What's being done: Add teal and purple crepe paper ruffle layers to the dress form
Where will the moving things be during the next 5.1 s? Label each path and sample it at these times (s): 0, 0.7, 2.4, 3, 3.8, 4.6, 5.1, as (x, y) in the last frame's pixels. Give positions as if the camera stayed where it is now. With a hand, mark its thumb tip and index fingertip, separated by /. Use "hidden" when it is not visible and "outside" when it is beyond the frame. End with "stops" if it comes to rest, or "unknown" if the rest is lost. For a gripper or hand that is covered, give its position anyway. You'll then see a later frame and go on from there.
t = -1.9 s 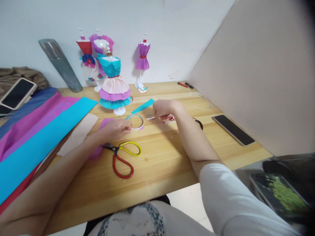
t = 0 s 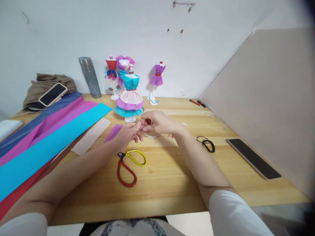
dress form with teal bodice and layered ruffle skirt: (130, 96) (130, 96) (129, 97) (131, 97) (130, 95) (122, 93) (124, 94)
left hand: (144, 123)/(144, 133) (121, 119)/(117, 122) (118, 101)/(114, 95) (127, 103)/(121, 97) (126, 103)/(120, 94) (111, 95)/(115, 92) (114, 97)/(116, 94)
right hand: (145, 129)/(145, 128) (143, 111)/(134, 104) (128, 112)/(125, 98) (133, 107)/(128, 94) (131, 114)/(121, 105) (135, 111)/(127, 100) (137, 112)/(136, 111)

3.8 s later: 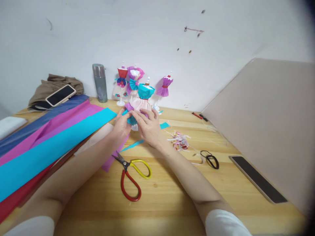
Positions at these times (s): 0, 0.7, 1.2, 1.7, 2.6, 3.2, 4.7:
dress form with teal bodice and layered ruffle skirt: (142, 104) (134, 101) (134, 102) (136, 103) (138, 104) (134, 103) (133, 105)
left hand: (135, 111)/(130, 101) (121, 101)/(126, 99) (123, 103)/(125, 101) (122, 105)/(128, 102) (124, 109)/(128, 105) (118, 110)/(125, 106) unknown
right hand: (139, 123)/(131, 112) (144, 119)/(137, 108) (144, 120)/(144, 120) (136, 122)/(139, 122) unknown

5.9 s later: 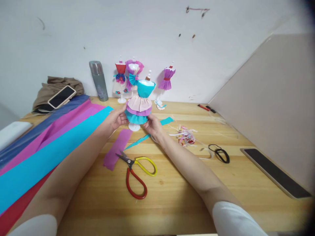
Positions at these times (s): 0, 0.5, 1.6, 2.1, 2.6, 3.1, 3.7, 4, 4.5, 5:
left hand: (128, 107)/(128, 109) (126, 108)/(127, 106) (138, 98)/(139, 89) (143, 100)/(141, 95) (142, 100)/(138, 98) (144, 101)/(140, 98) (144, 101)/(139, 99) (144, 101)/(139, 99) (144, 102)/(140, 98) (143, 106)/(141, 95)
right hand: (144, 112)/(146, 111) (147, 109)/(147, 111) (153, 105)/(154, 105) (151, 105)/(153, 103) (150, 107)/(151, 103) (152, 107)/(153, 104) (151, 107)/(153, 103) (150, 108)/(149, 107) (149, 104)/(149, 103) (155, 102)/(155, 105)

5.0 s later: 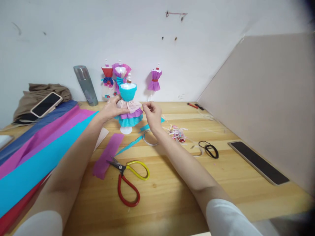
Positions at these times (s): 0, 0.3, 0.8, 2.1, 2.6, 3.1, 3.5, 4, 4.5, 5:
dress form with teal bodice and layered ruffle skirt: (129, 106) (129, 106) (129, 107) (128, 106) (135, 104) stops
left hand: (131, 110)/(129, 99) (132, 110)/(130, 99) (129, 112)/(131, 98) (125, 117)/(130, 98) (127, 111)/(125, 109) (122, 105)/(123, 109) (124, 108)/(125, 106) (125, 115)/(128, 104) (124, 112)/(123, 104) (120, 105)/(122, 108)
right hand: (143, 105)/(143, 108) (138, 105)/(141, 102) (139, 108)/(139, 107) unknown

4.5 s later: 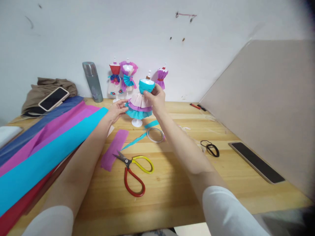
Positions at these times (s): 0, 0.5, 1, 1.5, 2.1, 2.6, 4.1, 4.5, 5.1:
scissors with red and yellow handles: (129, 165) (129, 165) (129, 165) (129, 165) (129, 165) (129, 165) (129, 165) (130, 167) (148, 138)
left hand: (130, 109)/(129, 101) (127, 102)/(128, 105) (124, 111)/(125, 112) (128, 112)/(126, 108) (128, 110)/(125, 109) (127, 110)/(126, 110) (130, 110)/(128, 112) (123, 104)/(125, 112) (129, 113)/(127, 115)
right hand: (142, 90)/(147, 85) (143, 89)/(146, 85) (156, 107)/(157, 109) (150, 113)/(153, 108) (150, 113)/(152, 108) (150, 113)/(152, 109) (138, 159)/(133, 150) (140, 175)/(124, 163) (150, 152)/(143, 140)

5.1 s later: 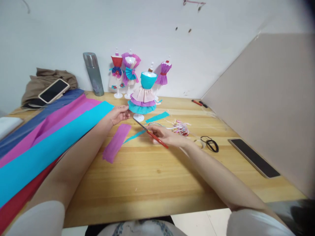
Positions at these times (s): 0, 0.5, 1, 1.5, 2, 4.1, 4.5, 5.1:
scissors with red and yellow handles: (149, 132) (143, 122) (138, 120) (137, 119) (138, 119) (126, 161) stops
right hand: (151, 144)/(144, 133) (136, 125)/(141, 126) (129, 121)/(136, 123) (129, 119)/(135, 123) (130, 120)/(136, 121) (130, 170)/(128, 161) (164, 133)/(155, 132) (167, 132)/(157, 122)

